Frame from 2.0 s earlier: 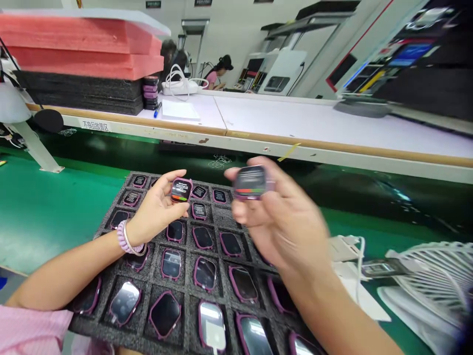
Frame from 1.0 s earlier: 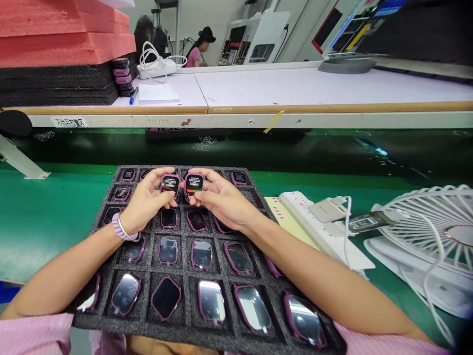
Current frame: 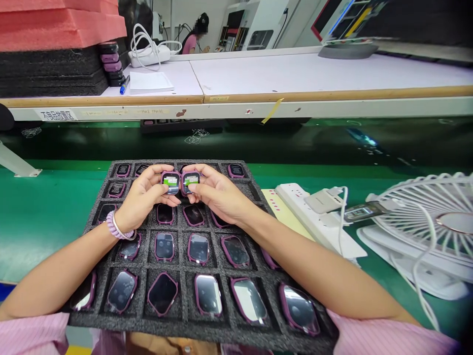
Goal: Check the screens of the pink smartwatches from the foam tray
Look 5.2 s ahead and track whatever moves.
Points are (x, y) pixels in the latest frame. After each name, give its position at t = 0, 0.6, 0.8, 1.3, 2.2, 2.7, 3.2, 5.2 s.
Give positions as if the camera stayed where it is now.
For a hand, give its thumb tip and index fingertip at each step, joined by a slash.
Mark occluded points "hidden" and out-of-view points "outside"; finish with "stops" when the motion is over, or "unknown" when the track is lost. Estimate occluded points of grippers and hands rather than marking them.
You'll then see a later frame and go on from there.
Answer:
pink smartwatch: (171, 183) (170, 182) (170, 182) (164, 132) outside (150, 105) (158, 134) (97, 116)
pink smartwatch: (191, 182) (189, 182) (189, 181) (197, 130) outside (195, 114) (195, 135) (272, 130)
left hand: (172, 186)/(171, 170) (171, 187)/(171, 170) (171, 186)/(171, 169) (165, 146)/(167, 113) (161, 35)/outside (168, 127)/(152, 69) (177, 144)/(164, 112) (62, 100)/(83, 80)
right hand: (186, 189)/(184, 172) (191, 191)/(184, 170) (191, 192)/(183, 170) (202, 116)/(190, 115) (213, 19)/outside (201, 138)/(185, 91) (195, 137)/(186, 116) (319, 110)/(271, 120)

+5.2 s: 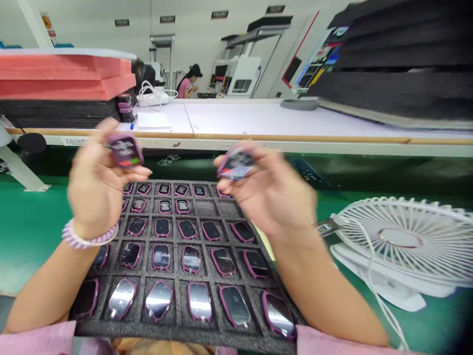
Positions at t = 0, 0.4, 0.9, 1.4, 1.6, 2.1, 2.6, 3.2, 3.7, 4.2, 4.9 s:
pink smartwatch: (126, 151) (170, 191) (171, 192) (174, 195) (175, 195) (174, 196) (172, 198) (172, 196) (173, 196) (172, 198) (172, 194)
pink smartwatch: (236, 165) (198, 190) (198, 193) stops
left hand: (109, 143)/(120, 130) (171, 192)/(172, 178) (179, 199)/(172, 182) (179, 201)/(175, 186) (180, 201)/(176, 187) (180, 199)/(176, 187) (181, 194)/(176, 191) (182, 203)/(175, 187) (181, 203)/(176, 186) (180, 195)/(174, 190) (176, 202)/(175, 184)
right hand: (257, 156)/(236, 158) (199, 199)/(196, 181) (198, 203)/(193, 183) (196, 199)/(192, 185) (196, 198)/(193, 185) (197, 196)/(194, 186) (197, 190)/(193, 188) (194, 205)/(192, 187) (202, 184)/(194, 189) (201, 186)/(193, 190) (203, 197)/(193, 186)

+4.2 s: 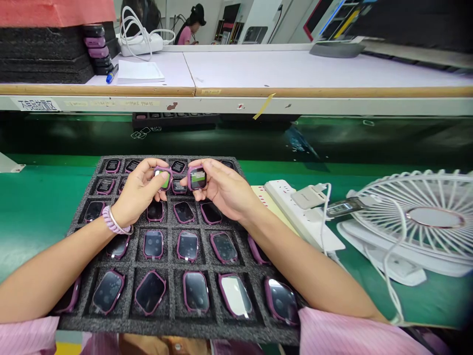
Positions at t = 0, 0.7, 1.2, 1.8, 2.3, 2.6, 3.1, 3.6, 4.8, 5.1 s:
pink smartwatch: (163, 178) (164, 173) (164, 173) (164, 176) (164, 177) (165, 174) (166, 174) (165, 176) (157, 174) (154, 175)
pink smartwatch: (197, 178) (196, 174) (198, 176) (198, 178) (190, 171) stops
left hand: (172, 174)/(166, 168) (168, 183)/(166, 160) (167, 177)/(166, 159) (161, 170)/(166, 161) (161, 168)/(166, 162) (165, 184)/(166, 158) (165, 180)/(167, 159) (168, 177)/(168, 160) (172, 185)/(166, 161) (166, 182)/(164, 163)
right hand: (200, 162)/(189, 167) (201, 176)/(190, 162) (195, 172)/(192, 165) (197, 173)/(191, 166) (193, 174)/(187, 157) (197, 171)/(192, 155) (198, 170)/(192, 155) (196, 173)/(187, 155) (194, 176)/(187, 157) (196, 176)/(191, 160)

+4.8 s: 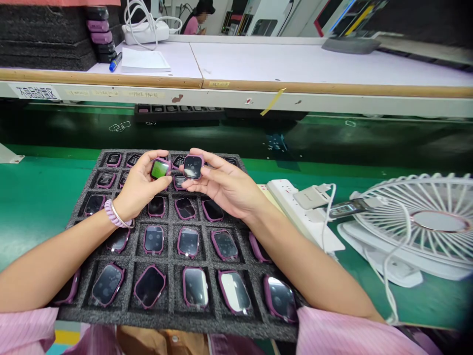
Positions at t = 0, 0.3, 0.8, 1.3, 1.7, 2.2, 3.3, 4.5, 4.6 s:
right hand: (197, 171)/(191, 152) (201, 171)/(195, 154) (200, 169)/(193, 157) (196, 185)/(191, 157) (200, 165)/(191, 161) (192, 182)/(190, 162) (193, 177)/(191, 164) stops

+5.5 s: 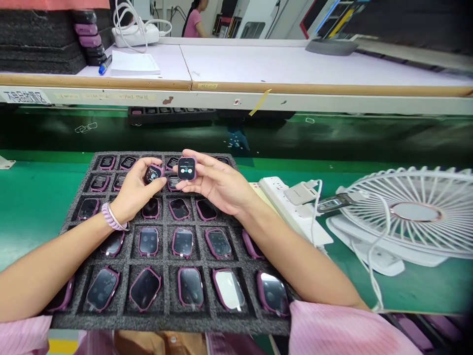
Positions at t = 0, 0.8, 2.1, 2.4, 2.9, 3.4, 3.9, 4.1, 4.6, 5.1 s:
pink smartwatch: hidden (206, 171) (152, 178) stops
pink smartwatch: (187, 169) (271, 174) (209, 194) stops
pen with blue cap: (105, 65) (105, 65) hidden hidden (302, 211) (293, 207) (287, 181) (286, 181) (281, 185) (283, 185)
yellow sticker sheet: (261, 196) (261, 196) (261, 196) (261, 196) (261, 196) (252, 211) (257, 221) stops
right hand: (190, 167)/(182, 154) (272, 184)/(275, 158) (210, 202)/(207, 185) (217, 195)/(217, 174) (256, 194)/(245, 198) (274, 195)/(262, 184) (245, 180)/(245, 184) (240, 191)/(244, 191) (242, 194)/(243, 195) (242, 195)/(244, 194)

